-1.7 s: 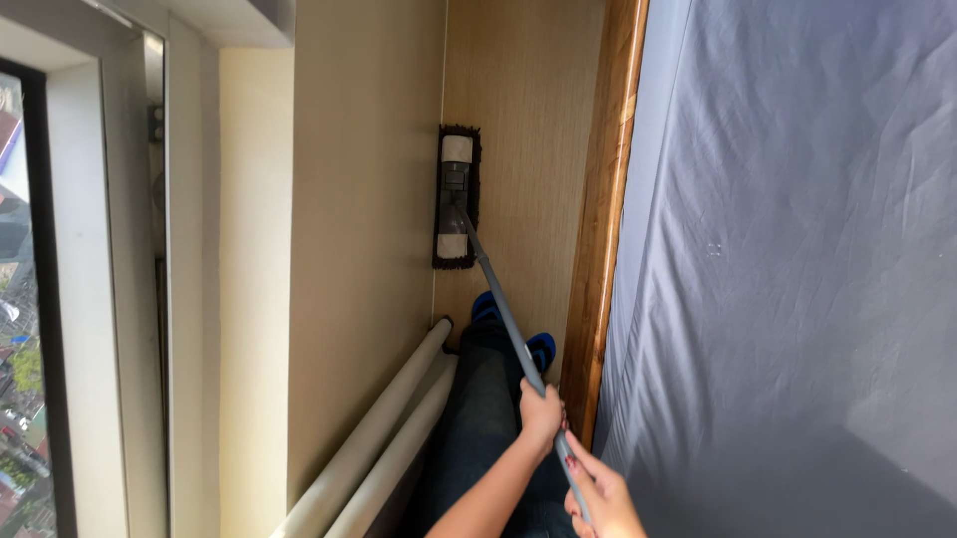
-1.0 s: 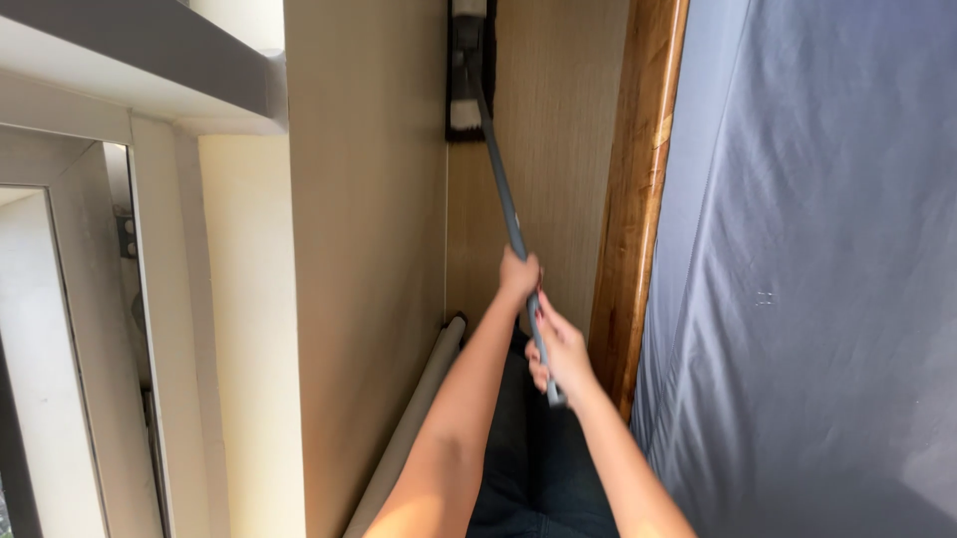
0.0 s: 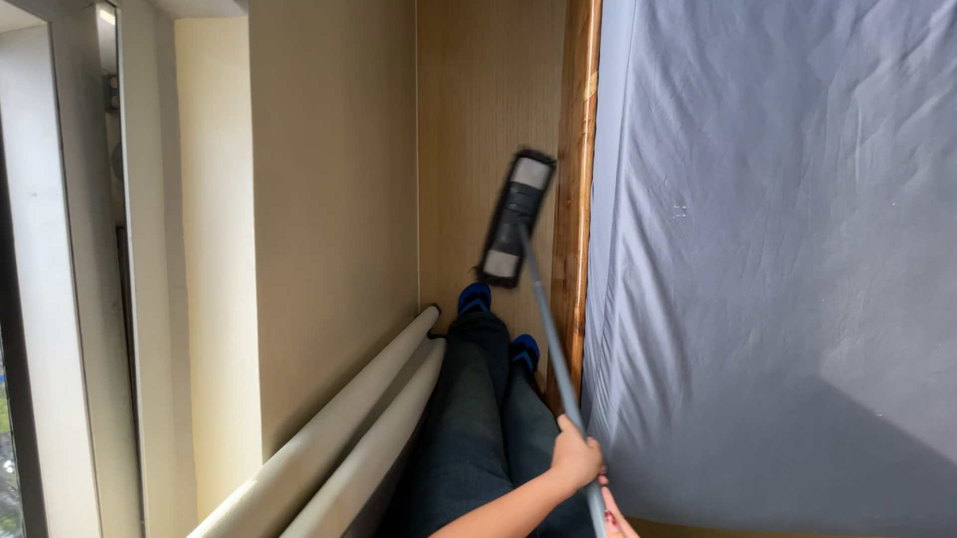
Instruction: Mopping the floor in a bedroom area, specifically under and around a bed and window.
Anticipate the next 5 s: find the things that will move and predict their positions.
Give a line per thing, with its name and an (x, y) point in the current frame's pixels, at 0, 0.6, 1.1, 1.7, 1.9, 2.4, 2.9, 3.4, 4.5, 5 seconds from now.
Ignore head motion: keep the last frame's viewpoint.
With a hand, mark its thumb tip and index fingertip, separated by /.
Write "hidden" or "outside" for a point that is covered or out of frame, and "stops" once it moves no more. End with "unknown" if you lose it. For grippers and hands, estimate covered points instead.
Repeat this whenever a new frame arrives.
flat mop with grey handle: (538, 291) (537, 229) (523, 131) (554, 336) (561, 389) (498, 340) (519, 345) (582, 499) outside outside
left hand: (587, 436)/(565, 420) (565, 355)/(541, 335) (519, 246)/(502, 225) (570, 477)/(559, 445) outside/(559, 481) (523, 432)/(495, 409) (545, 442)/(524, 426) outside outside outside
right hand: (582, 472)/(572, 443) (574, 427)/(565, 404) (521, 287)/(510, 285) outside/(583, 532) outside outside/(537, 505) outside/(567, 525) outside outside outside

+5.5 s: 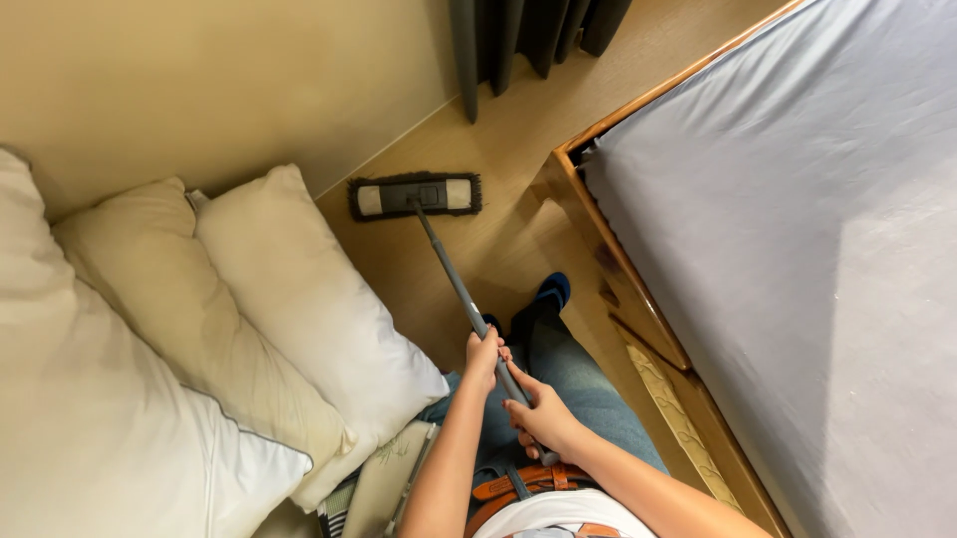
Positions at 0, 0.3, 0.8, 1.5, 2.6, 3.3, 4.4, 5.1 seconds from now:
flat mop with grey handle: (441, 251) (425, 234) (453, 274) (545, 372) (489, 283) (467, 246) (571, 353) (614, 453)
left hand: (495, 324)/(495, 327) (476, 298)/(476, 305) (517, 348)/(479, 330) (614, 457)/(574, 434) (560, 394)/(526, 370) (526, 352)/(491, 321) (604, 460)/(571, 420) outside/(648, 531)
right hand: (508, 406)/(508, 357) (480, 380)/(485, 337) (543, 424)/(534, 399) outside/(649, 530) (587, 452)/(575, 430) (557, 420)/(547, 404) outside/(609, 529) outside

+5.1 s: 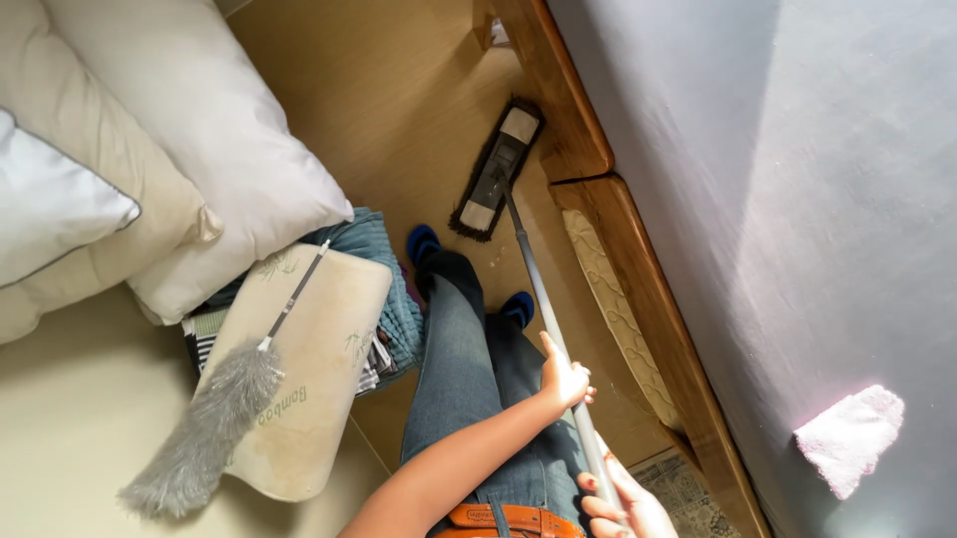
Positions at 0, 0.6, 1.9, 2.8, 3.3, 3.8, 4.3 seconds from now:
flat mop with grey handle: (525, 247) (424, 165) (389, 183) (419, 224) (376, 170) (492, 290) (515, 350)
left hand: (567, 352)/(558, 351) (470, 284)/(442, 261) (458, 284)/(424, 268) (474, 329)/(453, 310) (418, 257)/(408, 247) (539, 373)/(536, 370) (545, 462)/(523, 435)
right hand: (611, 461)/(593, 432) (469, 344)/(468, 328) (481, 337)/(473, 321) (497, 399)/(492, 376) (457, 322)/(435, 322) (603, 475)/(598, 488) outside

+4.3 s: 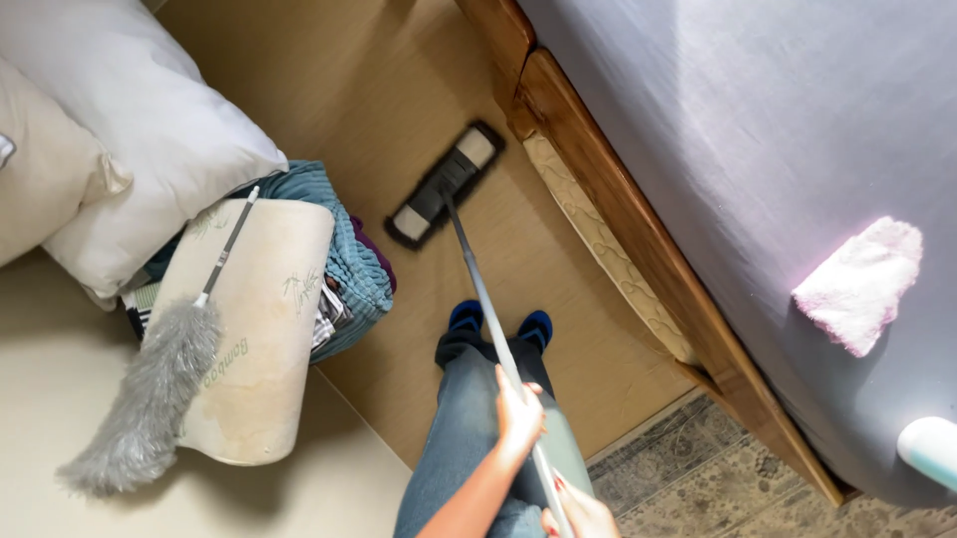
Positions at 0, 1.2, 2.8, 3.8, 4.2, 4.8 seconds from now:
flat mop with grey handle: (471, 263) (529, 350) (599, 440) (558, 454) (640, 463) outside
left hand: (526, 386)/(499, 361) (556, 423)/(523, 386) outside/(595, 512) (631, 477)/(566, 453) outside/(662, 506) (480, 506)/(447, 495)
right hand: (563, 487)/(544, 473) outside/(579, 531) outside outside unknown

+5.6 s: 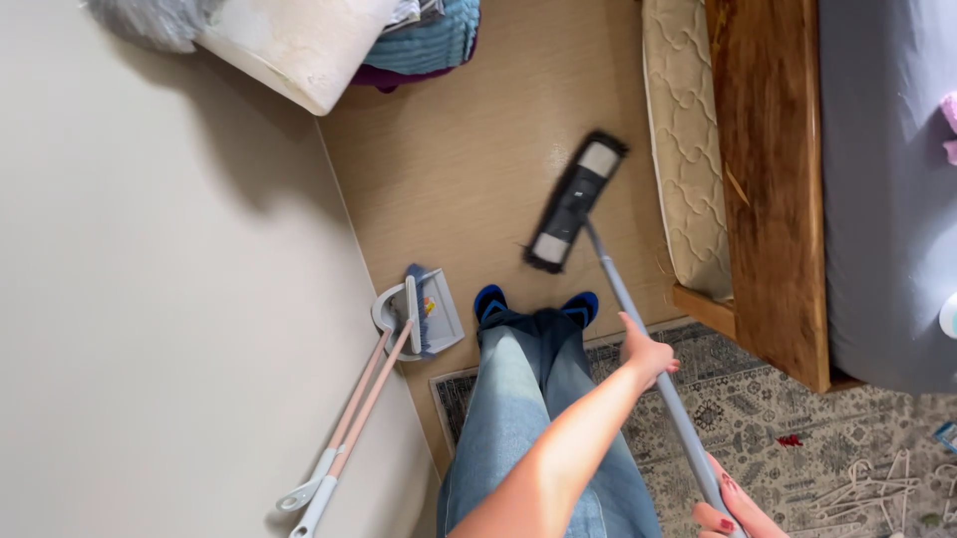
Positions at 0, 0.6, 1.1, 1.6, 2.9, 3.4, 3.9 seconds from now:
flat mop with grey handle: (609, 267) (503, 263) (514, 268) (750, 349) (673, 394) (569, 414) (727, 384)
left hand: (659, 350)/(616, 313) (539, 325)/(504, 296) (560, 330)/(513, 304) (813, 429)/(755, 390) (734, 460)/(679, 419) (619, 435)/(572, 412) (801, 433)/(738, 409)
right hand: (720, 487)/(689, 458) (590, 453)/(576, 421) (654, 457)/(628, 430) outside outside outside outside/(892, 536)

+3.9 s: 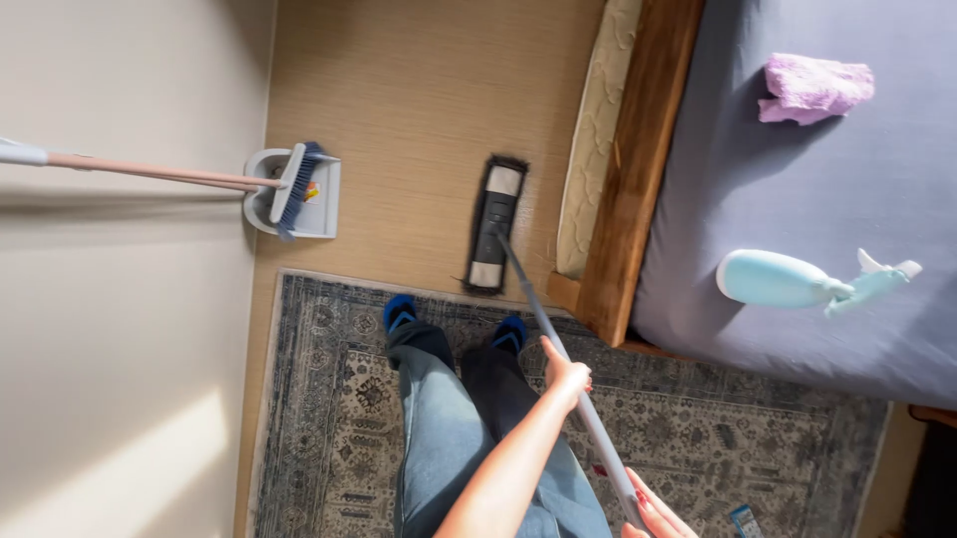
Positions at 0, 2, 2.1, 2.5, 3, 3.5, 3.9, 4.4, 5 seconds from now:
flat mop with grey handle: (528, 290) (431, 256) (398, 233) (381, 147) (550, 159) (423, 82) outside (426, 29) (568, 37)
left hand: (579, 368)/(536, 336) (457, 333)/(431, 302) (437, 306)/(412, 280) (436, 228)/(417, 226) (587, 240)/(553, 224) (443, 156)/(421, 147) (311, 92)/(305, 88) (456, 122)/(468, 146) (587, 121)/(563, 115)

